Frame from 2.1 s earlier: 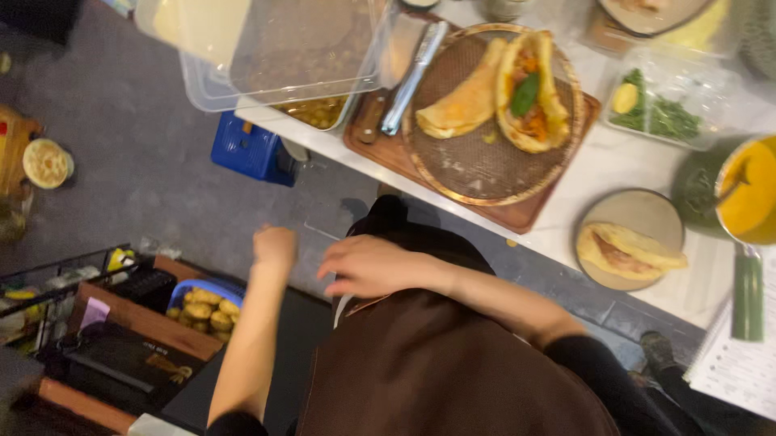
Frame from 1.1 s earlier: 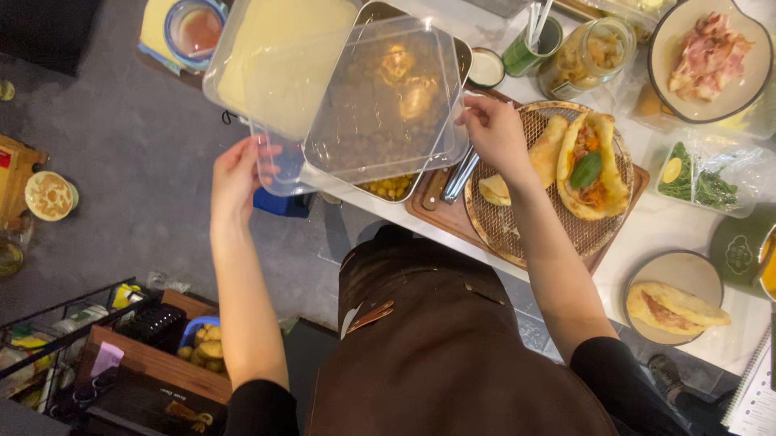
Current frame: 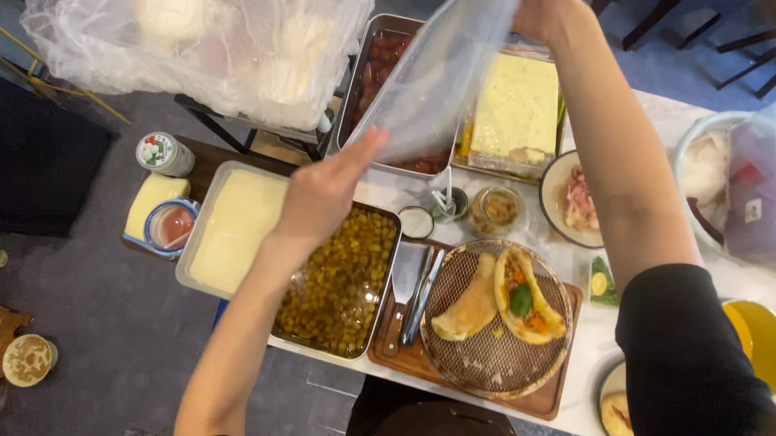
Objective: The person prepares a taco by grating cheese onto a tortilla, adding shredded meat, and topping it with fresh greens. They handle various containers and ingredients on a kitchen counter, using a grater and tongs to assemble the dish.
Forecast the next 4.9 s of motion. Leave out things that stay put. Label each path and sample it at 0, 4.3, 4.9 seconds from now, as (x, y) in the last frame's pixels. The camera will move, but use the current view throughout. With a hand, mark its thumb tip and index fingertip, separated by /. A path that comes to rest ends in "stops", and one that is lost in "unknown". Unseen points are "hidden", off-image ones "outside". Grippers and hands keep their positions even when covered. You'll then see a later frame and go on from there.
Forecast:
clear plastic lid: (436, 75) (405, 102) (405, 115)
left hand: (351, 165)/(379, 130) (378, 84)/(362, 59) (404, 123)/(390, 92)

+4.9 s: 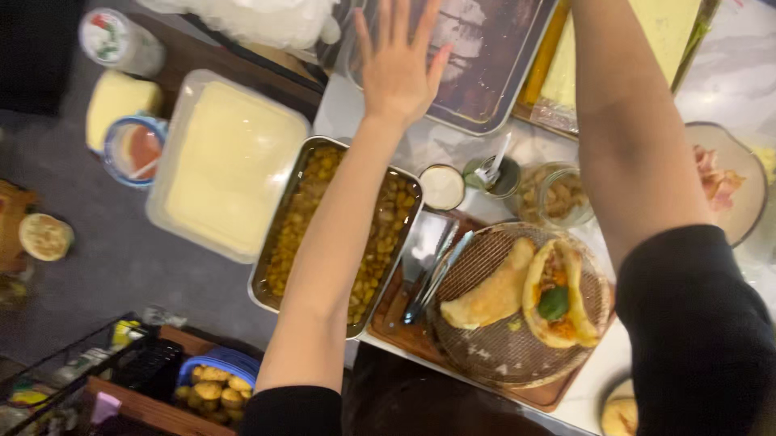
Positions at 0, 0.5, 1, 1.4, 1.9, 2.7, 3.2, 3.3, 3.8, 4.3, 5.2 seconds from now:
clear plastic lid: (458, 42) (428, 95) stops
metal tray of yellow chunks in syrup: (337, 236) (337, 236) (337, 239) (335, 242) (349, 211) (423, 81) (444, 59) (447, 42) stops
left hand: (453, 51)/outside (249, 245)/(246, 241) (268, 231)/(263, 237) (269, 231)/(261, 241) (263, 200)/(253, 212) (340, 62)/(330, 84) (313, 104)/(335, 105) (309, 132)/(329, 125) (309, 231)/(301, 186) (302, 284)/(292, 237) outside

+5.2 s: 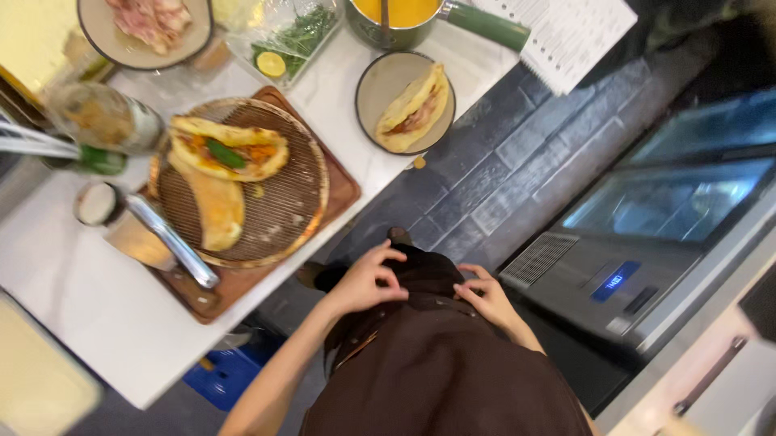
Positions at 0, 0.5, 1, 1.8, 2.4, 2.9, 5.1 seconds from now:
beige bowl of bacon: (145, 22) hidden hidden (165, 3) (193, 27) (122, 264) (29, 256)
orange block of cheese: (211, 56) (211, 56) (211, 56) (211, 56) (211, 56) (211, 56) (189, 32)
left hand: (405, 294)/(398, 288) (408, 296)/(399, 288) (407, 253)/(392, 248) (262, 276)/(250, 266) (166, 266)/(161, 249) (81, 339)/(80, 318) (97, 294)/(62, 288)
right hand: (458, 289)/(455, 289) (490, 261)/(476, 259) (476, 222)/(476, 213) outside outside (130, 212)/(121, 201) (210, 44)/(180, 18)

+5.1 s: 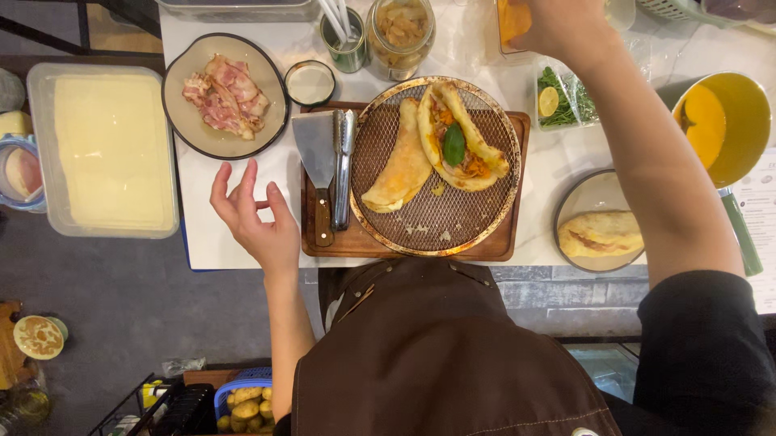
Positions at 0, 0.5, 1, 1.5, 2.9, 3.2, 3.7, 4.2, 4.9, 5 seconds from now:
orange block of cheese: (515, 23) (559, 113) (517, 206) (488, 225) outside outside outside outside outside outside
left hand: (269, 186)/(253, 162) (406, 185)/(410, 162) (490, 211)/(488, 189) (351, 214)/(343, 204) outside outside outside outside outside outside
right hand: (513, 43)/(518, 4) (539, 152)/(562, 118) (486, 226)/(507, 205) (492, 251)/(500, 207) outside outside outside outside outside outside

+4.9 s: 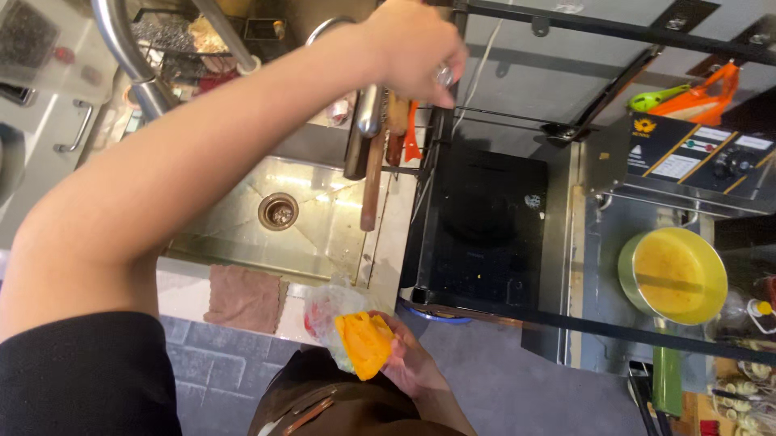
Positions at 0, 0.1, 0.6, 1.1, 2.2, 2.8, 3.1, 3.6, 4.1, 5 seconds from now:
orange block of cheese: (365, 343) (360, 340) (268, 351) outside outside outside outside outside outside outside
metal hand grater: (445, 76) (392, 106) outside outside outside outside outside outside outside outside
left hand: (445, 102)/(449, 73) (468, 80)/(447, 55) outside outside outside outside outside outside outside outside
right hand: (398, 342)/(369, 314) (393, 338)/(363, 313) (292, 338)/(269, 331) outside outside outside outside outside outside outside

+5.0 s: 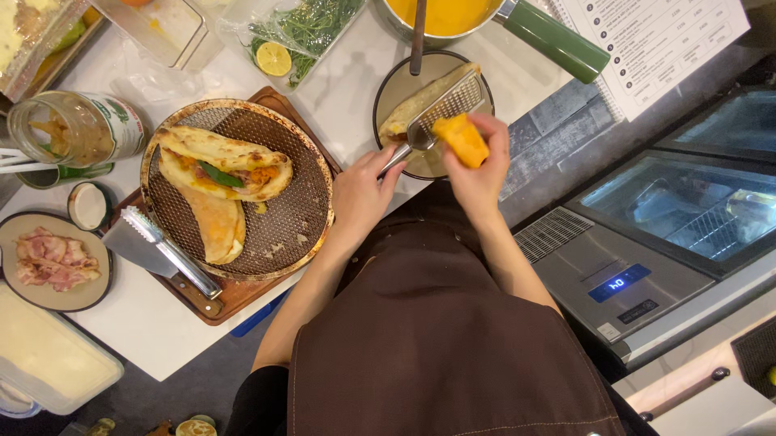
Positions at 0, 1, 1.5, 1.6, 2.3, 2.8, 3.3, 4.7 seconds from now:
orange block of cheese: (461, 140) (461, 129) (470, 112) (469, 113) (452, 121) (438, 133) (476, 122) (468, 126)
metal hand grater: (443, 110) (439, 104) (436, 102) (435, 101) (434, 98) (435, 100) (450, 114) (422, 115)
left hand: (403, 164)/(398, 147) (396, 157)/(391, 136) (393, 151)/(387, 130) (392, 153)/(388, 130) (389, 149)/(387, 126) (389, 154)/(386, 128) (395, 167)/(397, 137) (389, 180)/(378, 151)
right hand: (448, 145)/(470, 120) (450, 130)/(473, 107) (451, 122)/(472, 95) (451, 120)/(474, 94) (444, 124)/(466, 94) (435, 139)/(451, 108) (458, 132)/(479, 106) (464, 147)/(453, 113)

